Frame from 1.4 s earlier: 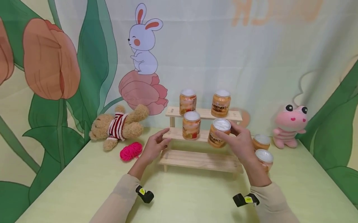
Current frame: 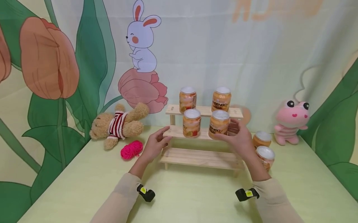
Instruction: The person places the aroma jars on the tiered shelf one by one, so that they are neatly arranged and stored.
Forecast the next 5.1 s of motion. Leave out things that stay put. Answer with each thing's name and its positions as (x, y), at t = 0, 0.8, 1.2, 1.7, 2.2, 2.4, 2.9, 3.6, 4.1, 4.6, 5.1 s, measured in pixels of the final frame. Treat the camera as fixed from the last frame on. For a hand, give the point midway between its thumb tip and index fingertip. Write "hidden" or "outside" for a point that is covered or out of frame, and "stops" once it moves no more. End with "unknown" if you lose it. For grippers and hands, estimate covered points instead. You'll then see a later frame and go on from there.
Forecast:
orange can-shaped aroma jar: (263, 160) (263, 160) (263, 160) (263, 160) (262, 161) (262, 162) (262, 161) (261, 157) (258, 157) (243, 155) (228, 155)
right hand: (219, 125) (242, 133) (255, 141) (259, 147) (256, 151) (256, 151) (259, 150) (258, 146) (254, 145) (240, 145) (225, 145)

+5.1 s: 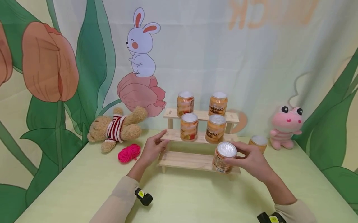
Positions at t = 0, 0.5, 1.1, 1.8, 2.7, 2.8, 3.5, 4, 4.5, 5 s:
orange can-shaped aroma jar: (224, 157) (211, 155) (195, 152) (191, 152) (187, 152) stops
right hand: (221, 148) (209, 146) (193, 142) (188, 142) (185, 143) (184, 143) (190, 145) (215, 131) (243, 125) (254, 132)

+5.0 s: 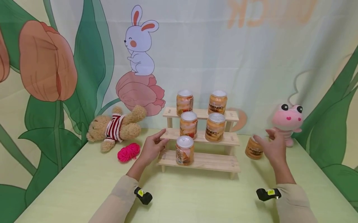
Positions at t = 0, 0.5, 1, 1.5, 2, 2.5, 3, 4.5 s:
orange can-shaped aroma jar: (255, 147) (256, 146) (256, 147) (257, 146) (260, 141) (258, 137) (244, 142) (213, 154)
right hand: (254, 131) (251, 135) (249, 137) (252, 135) (253, 131) (251, 129) (238, 132) (208, 146)

